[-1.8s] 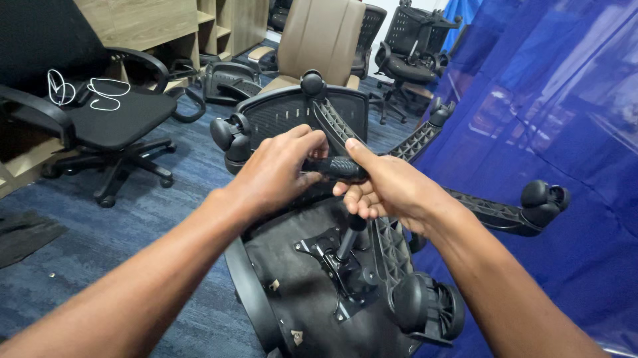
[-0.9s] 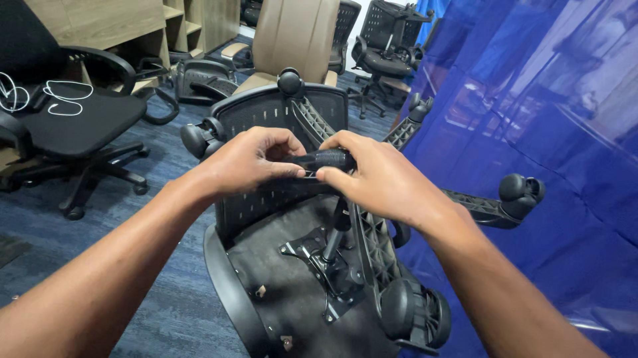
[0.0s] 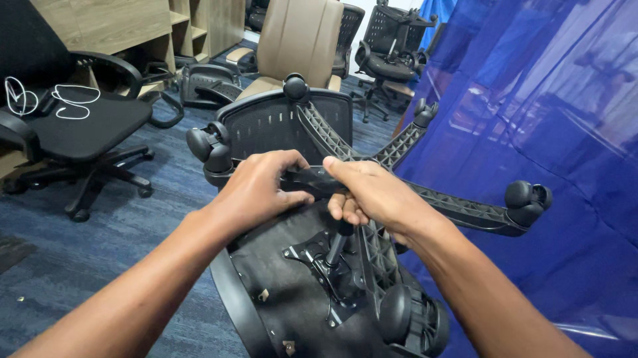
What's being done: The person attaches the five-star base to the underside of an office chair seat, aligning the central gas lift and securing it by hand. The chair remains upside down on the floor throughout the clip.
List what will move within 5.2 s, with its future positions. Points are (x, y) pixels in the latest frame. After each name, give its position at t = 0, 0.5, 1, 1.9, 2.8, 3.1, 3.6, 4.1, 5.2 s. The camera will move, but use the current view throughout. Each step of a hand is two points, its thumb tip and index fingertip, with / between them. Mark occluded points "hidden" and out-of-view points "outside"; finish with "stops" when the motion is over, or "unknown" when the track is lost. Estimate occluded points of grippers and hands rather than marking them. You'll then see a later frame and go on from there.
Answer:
black-handled screwdriver: (314, 180) (308, 178) (309, 175) (307, 187) (304, 176) (315, 177) (309, 165) (304, 163) (304, 166)
black five-star chair base with casters: (363, 173) (359, 178) (358, 181) (367, 179) (354, 180) (362, 184) (364, 189) (355, 184) (362, 184)
left hand: (306, 198)/(301, 167) (294, 193)/(293, 170) (289, 182)/(290, 168) (287, 193)/(285, 171) (285, 190)/(282, 174) (293, 190)/(291, 169) (292, 191)/(294, 158) (277, 183)/(280, 161) (266, 174)/(272, 167)
right hand: (332, 160)/(324, 193) (317, 187)/(319, 179) (294, 191)/(307, 161) (325, 165)/(304, 201) (312, 191)/(322, 164) (333, 156)/(324, 195) (319, 163)/(326, 182) (304, 168)/(309, 149) (304, 174)/(319, 154)

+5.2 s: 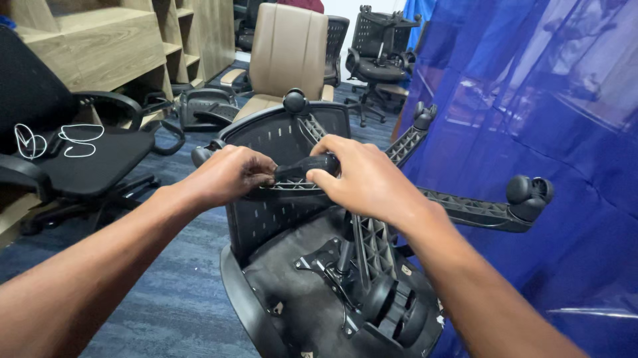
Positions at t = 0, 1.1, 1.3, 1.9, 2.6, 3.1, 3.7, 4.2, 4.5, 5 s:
black-handled screwdriver: (304, 167) (296, 178) (291, 177) (297, 163) (302, 164) (304, 164) (307, 159) (306, 165) (300, 155) (300, 156)
left hand: (270, 181)/(274, 173) (270, 190)/(271, 171) (269, 181)/(270, 173) (266, 178)/(270, 163) (268, 176)/(271, 170) (287, 175)/(287, 159) (292, 173)/(290, 157) (287, 179)/(289, 162) (291, 168)/(287, 151) (290, 174)/(283, 154)
right hand: (304, 172)/(317, 153) (306, 160)/(312, 189) (302, 169)/(306, 185) (291, 174)/(303, 149) (308, 172)/(314, 164) (311, 175)/(314, 167) (316, 163)/(323, 144) (294, 183)/(306, 152) (301, 139)/(320, 176) (302, 146)/(329, 184)

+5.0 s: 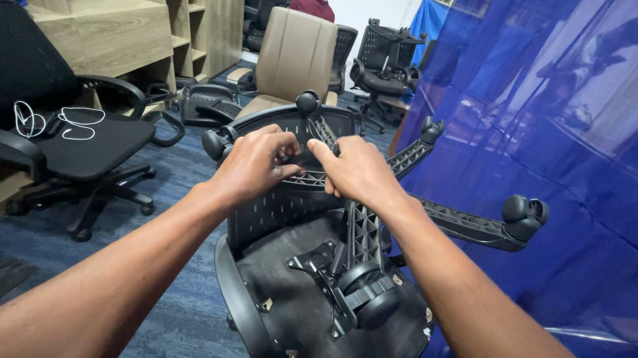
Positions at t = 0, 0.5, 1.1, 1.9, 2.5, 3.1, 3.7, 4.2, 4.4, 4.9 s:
black-handled screwdriver: (309, 155) (310, 163) (305, 153) (301, 172) (290, 172) (299, 171) (309, 166) (309, 162) (301, 168) (302, 164)
left hand: (297, 172)/(292, 152) (297, 185)/(294, 156) (293, 173)/(287, 149) (292, 183)/(287, 161) (284, 186)/(282, 166) (288, 183)/(284, 161) (295, 177)/(287, 162) (294, 174)/(290, 157) (290, 180)/(284, 157) (292, 176)/(279, 153)
right hand: (313, 146)/(335, 184) (319, 157)/(322, 169) (314, 157)/(323, 166) (310, 158)/(317, 198) (295, 166)/(302, 199) (312, 154)/(303, 188) (322, 152)/(321, 186) (317, 171)/(324, 170) (309, 164)/(319, 188) (312, 157)/(321, 186)

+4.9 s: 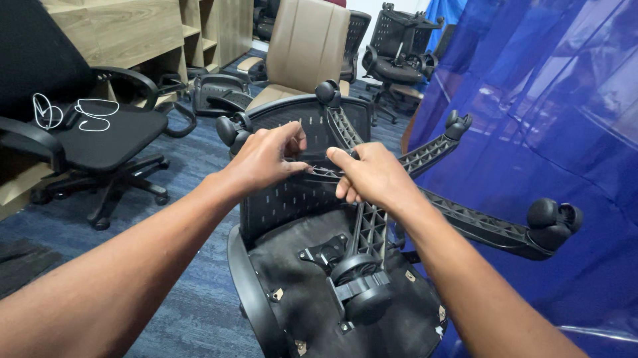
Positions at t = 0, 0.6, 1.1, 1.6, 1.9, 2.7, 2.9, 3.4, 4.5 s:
left hand: (308, 171)/(295, 147) (312, 177)/(306, 150) (311, 174)/(309, 150) (308, 177)/(306, 153) (301, 179)/(302, 154) (305, 169)/(298, 152) (309, 176)/(306, 149) (308, 180)/(300, 150) (303, 170)/(296, 139)
right hand: (330, 152)/(339, 181) (333, 155)/(341, 179) (339, 159)/(347, 165) (335, 166)/(337, 160) (332, 155)/(329, 186) (328, 171)/(342, 154) (334, 148)/(338, 175) (329, 153)/(336, 177) (325, 159)/(330, 166)

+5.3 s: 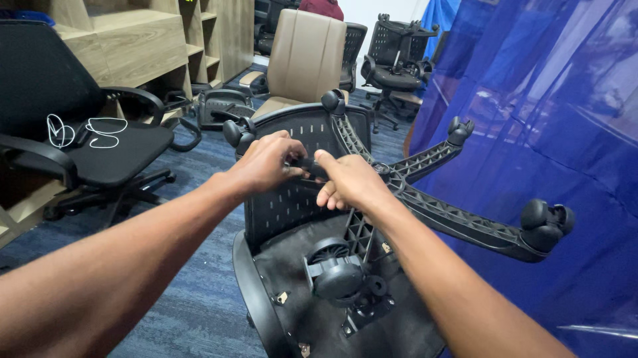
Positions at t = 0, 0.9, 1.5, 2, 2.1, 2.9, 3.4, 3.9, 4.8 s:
black-handled screwdriver: (311, 167) (311, 163) (310, 167) (315, 171) (320, 168) (441, 153) (440, 159) (446, 171) (433, 160)
left hand: (303, 177)/(302, 155) (299, 176)/(292, 153) (297, 176)/(293, 157) (300, 179)/(300, 155) (309, 176)/(309, 153) (408, 176)/(409, 162) (414, 183)/(412, 157) (431, 182)/(429, 164) (415, 173)/(415, 156)
right hand: (318, 153)/(319, 187) (308, 176)/(328, 152) (310, 178)/(330, 168) (324, 159)/(318, 181) (334, 158)/(329, 177) (443, 156)/(448, 146) (448, 167)/(449, 152) (448, 183)/(451, 161) (434, 173)/(444, 145)

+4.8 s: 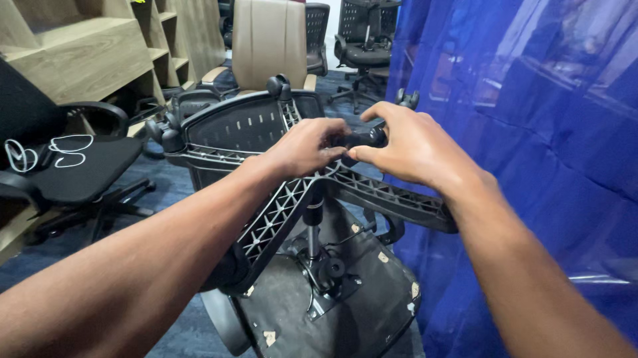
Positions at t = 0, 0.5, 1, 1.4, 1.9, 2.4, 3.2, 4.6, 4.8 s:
black-handled screwdriver: (360, 138) (363, 132) (360, 138) (357, 136) (359, 136) (366, 133) (358, 118) stops
left hand: (347, 154)/(347, 136) (357, 149)/(357, 129) (353, 155)/(350, 132) (355, 157)/(352, 129) (347, 162)/(346, 129) (352, 159)/(350, 122) (349, 140)/(343, 117) (347, 146)/(343, 126) (349, 139)/(349, 127)
right hand: (354, 152)/(367, 121) (358, 145)/(372, 127) (350, 141)/(375, 128) (349, 128)/(372, 163) (349, 126)/(365, 138) (358, 131)/(380, 139) (347, 133)/(364, 97) (340, 122)/(376, 131) (342, 134)/(369, 113)

